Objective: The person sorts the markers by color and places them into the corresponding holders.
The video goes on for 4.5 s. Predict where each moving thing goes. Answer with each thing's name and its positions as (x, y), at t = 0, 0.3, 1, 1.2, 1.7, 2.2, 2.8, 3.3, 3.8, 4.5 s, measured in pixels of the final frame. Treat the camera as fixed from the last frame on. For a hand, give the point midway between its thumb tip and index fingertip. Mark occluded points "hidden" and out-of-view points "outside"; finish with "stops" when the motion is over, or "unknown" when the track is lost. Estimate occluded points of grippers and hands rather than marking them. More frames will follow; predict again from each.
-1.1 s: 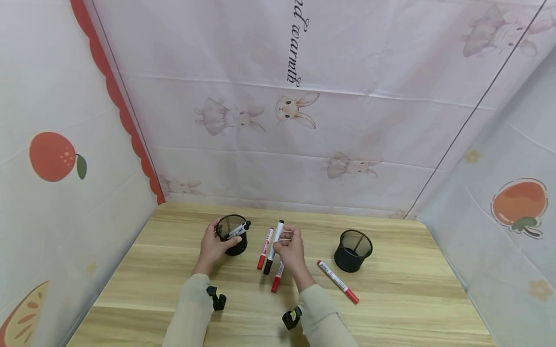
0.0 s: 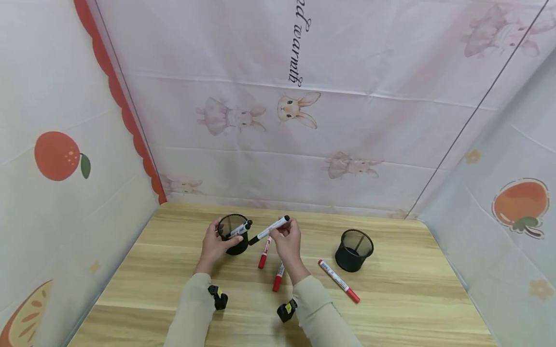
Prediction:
white marker with black cap: (269, 230) (267, 225) (263, 225) (261, 224) (250, 228) (245, 229) stops
left hand: (229, 227) (228, 227) (228, 227) (228, 227) (227, 227) (227, 227) (228, 228) (227, 227) (227, 226) (232, 239)
right hand: (271, 225) (270, 221) (265, 221) (263, 222) (254, 225) (249, 226) (248, 228) (249, 229) (253, 233) (264, 251)

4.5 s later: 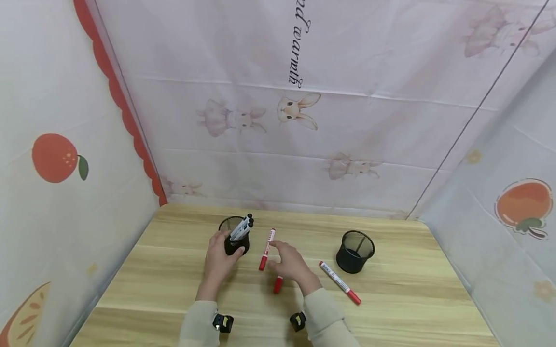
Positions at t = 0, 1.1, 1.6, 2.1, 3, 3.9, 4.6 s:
left hand: (232, 239) (247, 263) (260, 271) (271, 274) (294, 275) (304, 274) (310, 271)
right hand: (265, 252) (303, 259) (320, 266) (334, 268) (353, 269) (362, 253) (357, 251)

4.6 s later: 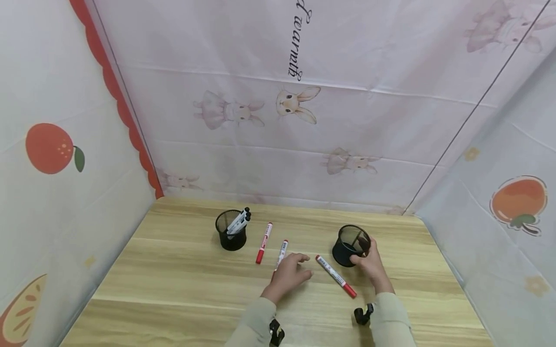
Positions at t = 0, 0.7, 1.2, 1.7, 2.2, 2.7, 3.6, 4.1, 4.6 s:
white marker with red cap: (336, 277) (336, 277) (336, 277) (337, 276) (338, 276) (333, 273) (328, 280) (328, 283) (326, 268)
left hand: (307, 265) (310, 262) (314, 260) (320, 264) (324, 268) (325, 266) (322, 266) (323, 266) (319, 254)

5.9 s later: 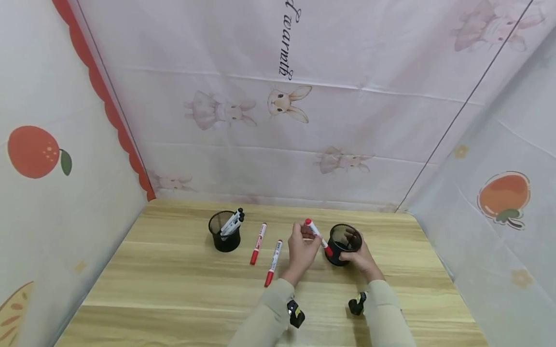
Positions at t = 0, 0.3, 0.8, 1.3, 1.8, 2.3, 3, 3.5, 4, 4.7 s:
white marker with red cap: (319, 237) (319, 233) (323, 231) (331, 232) (334, 235) (335, 238) (337, 241) stops
left hand: (312, 231) (312, 227) (316, 228) (323, 227) (327, 231) (327, 234) (332, 237) (329, 240) (323, 248) (293, 246)

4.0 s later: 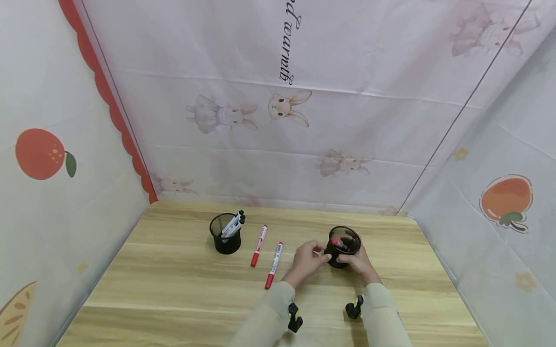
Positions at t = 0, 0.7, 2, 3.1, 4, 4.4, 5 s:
white marker with red cap: (274, 266) hidden (278, 260) (285, 260) (298, 246) (304, 240) (309, 232)
left hand: (324, 251) (293, 248) (278, 256) (285, 249) (296, 237) (300, 233) (301, 228)

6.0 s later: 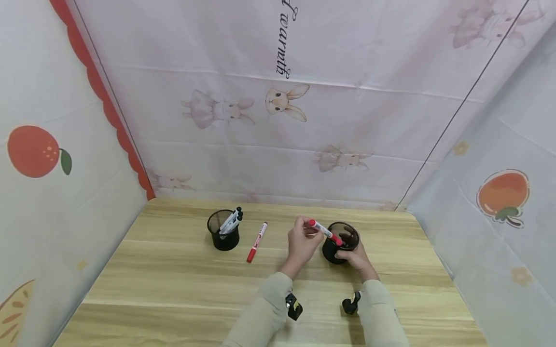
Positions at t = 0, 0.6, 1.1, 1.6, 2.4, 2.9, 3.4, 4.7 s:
white marker with red cap: (325, 231) (331, 234) (336, 237) stops
left hand: (315, 228) (323, 230) (329, 233) (329, 236) (324, 239) (319, 243) (301, 243) (279, 248)

